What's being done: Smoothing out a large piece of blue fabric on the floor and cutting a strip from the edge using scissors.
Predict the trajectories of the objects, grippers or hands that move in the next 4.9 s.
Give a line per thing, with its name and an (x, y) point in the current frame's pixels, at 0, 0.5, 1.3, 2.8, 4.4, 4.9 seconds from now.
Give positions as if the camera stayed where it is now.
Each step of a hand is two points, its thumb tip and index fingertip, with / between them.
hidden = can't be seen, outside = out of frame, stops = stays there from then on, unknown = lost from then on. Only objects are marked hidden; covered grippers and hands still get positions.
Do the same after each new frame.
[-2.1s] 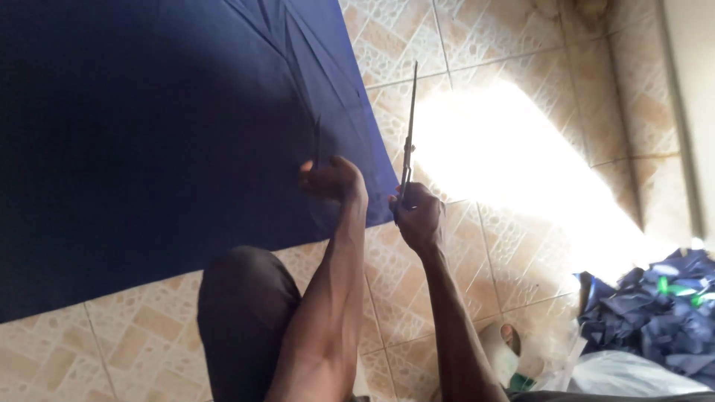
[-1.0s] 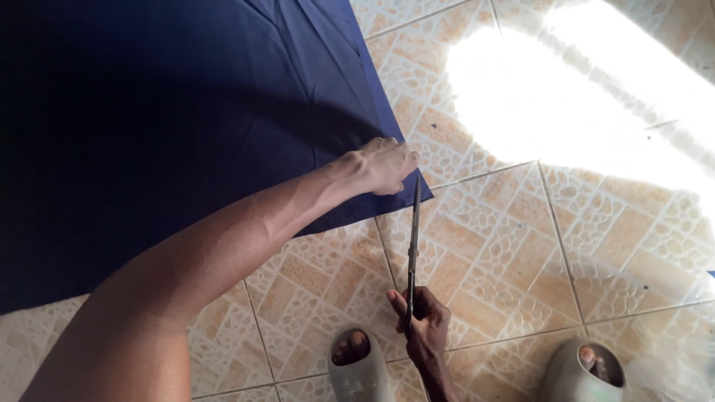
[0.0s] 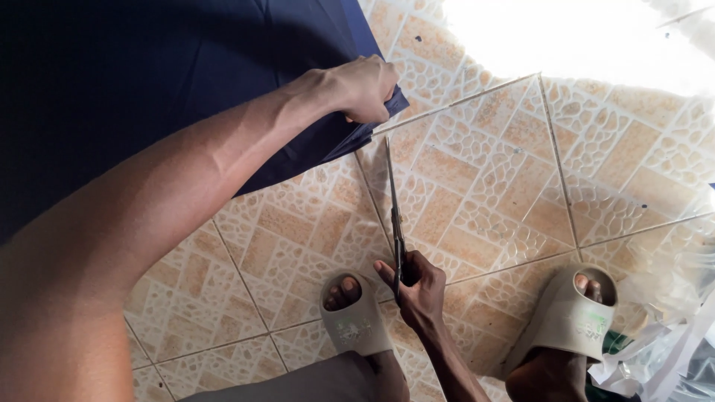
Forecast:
large metal scissors: (395, 221) (385, 201) (385, 190) (383, 175) stops
large navy blue fabric: (168, 73) (153, 83) (144, 96) (119, 119) hidden (77, 128)
left hand: (358, 106)/(364, 108) (378, 115)/(384, 117) (381, 112)/(395, 116) (342, 72)/(308, 15) unknown
right hand: (377, 261)/(403, 279) (371, 242)/(404, 258) (373, 228)/(399, 245) (372, 215)/(394, 235) (376, 217)/(391, 232) (378, 218)/(391, 234)

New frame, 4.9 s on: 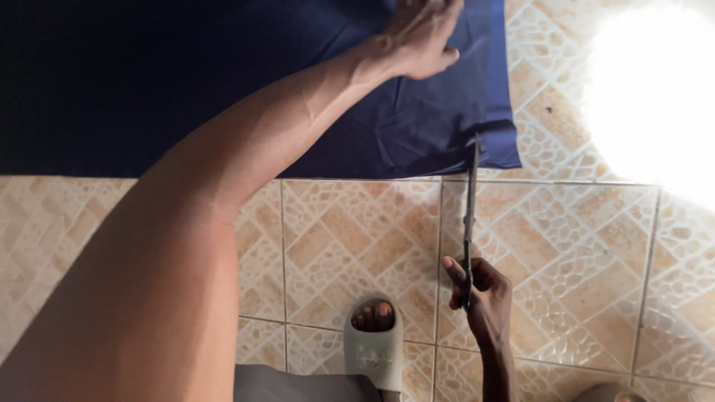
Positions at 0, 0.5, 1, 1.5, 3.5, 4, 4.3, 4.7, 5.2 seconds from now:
large metal scissors: (469, 221) (474, 224) (480, 225) (475, 225) (483, 219) (474, 244) (467, 229) (469, 215) (475, 215)
large navy blue fabric: (212, 73) (224, 87) (230, 47) (277, 29) (233, 55) (296, 79) (299, 81) (304, 83) (306, 90)
left hand: (455, 55)/(447, 31) (455, 200)/(458, 193) (454, 19)/outside outside (491, 14)/(469, 0) (463, 178)/(458, 156) (463, 166)/(458, 159) (457, 166)/(457, 169) (459, 166)/(461, 161)
right hand: (446, 259)/(451, 279) (454, 262)/(460, 283) (459, 262)/(468, 282) (454, 268)/(466, 282) (463, 264)/(463, 277) (453, 284)/(464, 299) (446, 266)/(452, 280) (448, 252)/(451, 270) (460, 253)/(462, 274)

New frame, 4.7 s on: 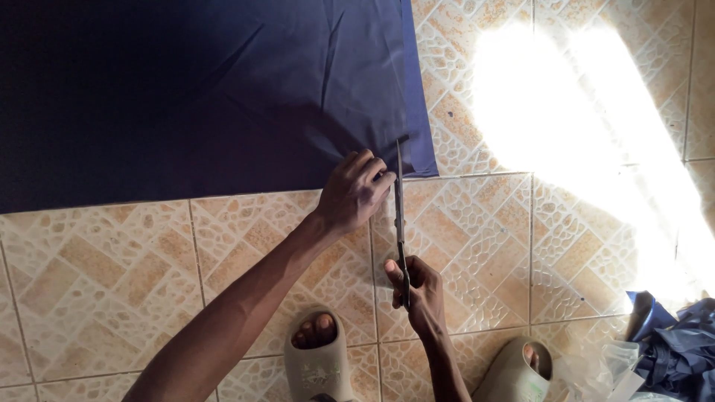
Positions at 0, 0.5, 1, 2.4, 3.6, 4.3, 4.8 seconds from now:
large metal scissors: (400, 223) (405, 222) (402, 216) (397, 197) (405, 189) (406, 199) (400, 181)
left hand: (384, 177)/(385, 180) (386, 177)/(388, 173) (388, 174)/(391, 174) (390, 180)/(391, 182) (365, 144)/(362, 140) (363, 146)/(358, 145) (386, 171)/(384, 172)
right hand: (387, 263)/(390, 278) (396, 260)/(400, 280) (386, 256)/(395, 274) (379, 232)/(398, 258) (402, 227)/(402, 246) (399, 240)/(407, 267) (380, 214)/(394, 237)

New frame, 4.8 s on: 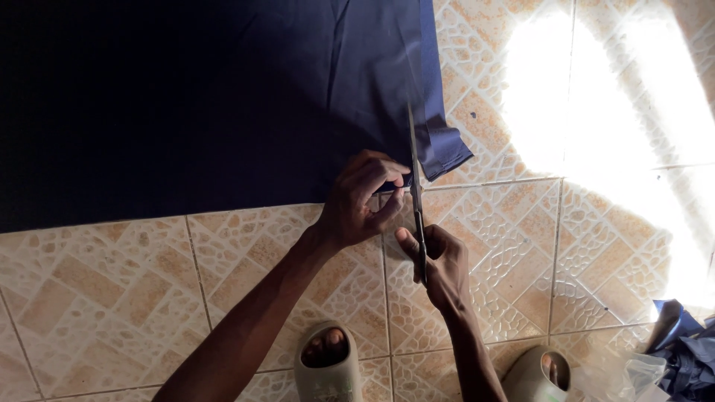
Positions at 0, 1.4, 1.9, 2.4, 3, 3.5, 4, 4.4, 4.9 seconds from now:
large metal scissors: (417, 192) (417, 173) (414, 175) (411, 162) (413, 140) (413, 116) (413, 96) (417, 94) (427, 83)
left hand: (403, 187)/(400, 189) (407, 144)/(393, 80) (406, 150)/(392, 82) (405, 154)/(388, 85) (409, 146)/(393, 79) (410, 144)/(398, 76) (413, 155)/(396, 80) (358, 91)/(385, 55) (380, 2)/outside
right hand: (395, 230)/(409, 253) (391, 214)/(409, 237) (389, 215)/(402, 238) (385, 198)/(398, 224) (389, 179)/(403, 205) (389, 154)/(405, 183) (391, 136)/(400, 160) (389, 131)/(401, 163) (413, 111)/(417, 157)

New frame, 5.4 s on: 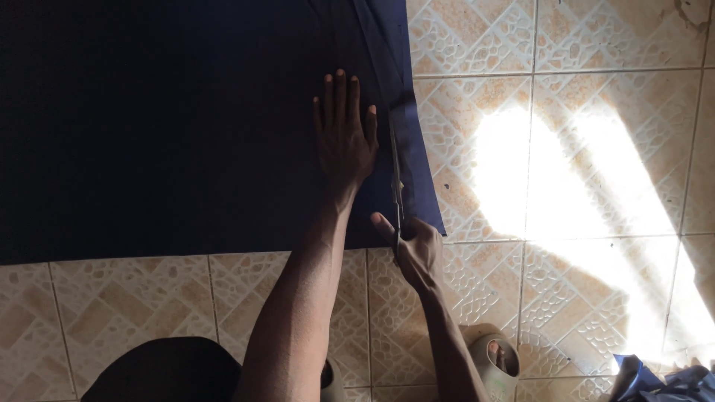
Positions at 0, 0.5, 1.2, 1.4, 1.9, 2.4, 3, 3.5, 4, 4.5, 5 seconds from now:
large metal scissors: (398, 186) (391, 167) (390, 159) (391, 159) (394, 142) (394, 132) (390, 115) (387, 102) (387, 87) (388, 83) (387, 76)
left hand: (373, 107)/(355, 77) (369, 107)/(356, 78) (372, 106)/(355, 79) (373, 108)/(356, 79) (377, 110)/(360, 79) (377, 112)/(360, 80) (376, 113)/(358, 82) (375, 114)/(355, 83) (374, 114)/(356, 81) (373, 117)/(355, 83) (386, 142)/(355, 90)
right hand: (373, 217)/(400, 246) (373, 199)/(383, 212) (371, 187)/(384, 212) (373, 186)/(380, 206) (377, 169)/(384, 192) (377, 163)/(383, 185) (374, 148)/(382, 173) (365, 135)/(378, 161) (365, 113)/(375, 136) (363, 115)/(374, 145) (359, 101)/(375, 139)

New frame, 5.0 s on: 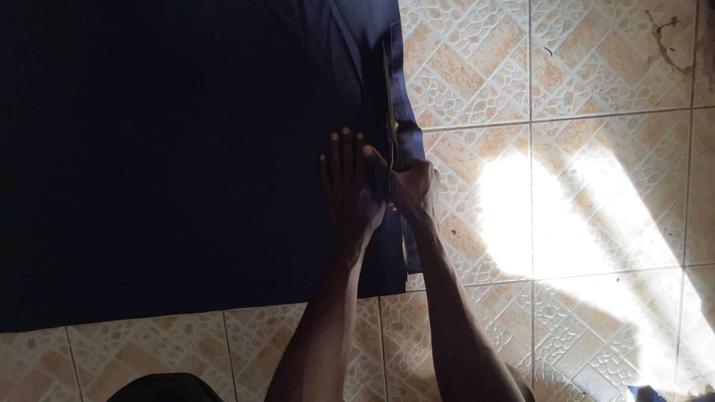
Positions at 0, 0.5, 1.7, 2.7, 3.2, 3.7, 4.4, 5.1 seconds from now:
large metal scissors: (391, 125) (394, 118) (388, 82) (450, 139) (425, 216) (401, 231) (407, 197) (388, 70)
narrow blue fabric strip: (411, 147) (411, 147) (411, 147) (466, 109) (460, 134) stops
left hand: (391, 182)/(360, 138) (391, 196)/(362, 138) (379, 163)/(362, 133) (383, 161)/(363, 131) (381, 166)/(362, 137) (367, 101)/(410, 64) (392, 31)/(384, 16) (362, 15)/outside
right hand: (365, 151)/(381, 183) (371, 144)/(387, 170) (368, 110)/(386, 137) (434, 163)/(440, 180) (409, 247)/(435, 272) (384, 259)/(403, 283) (387, 223)/(410, 246) (366, 105)/(401, 139)

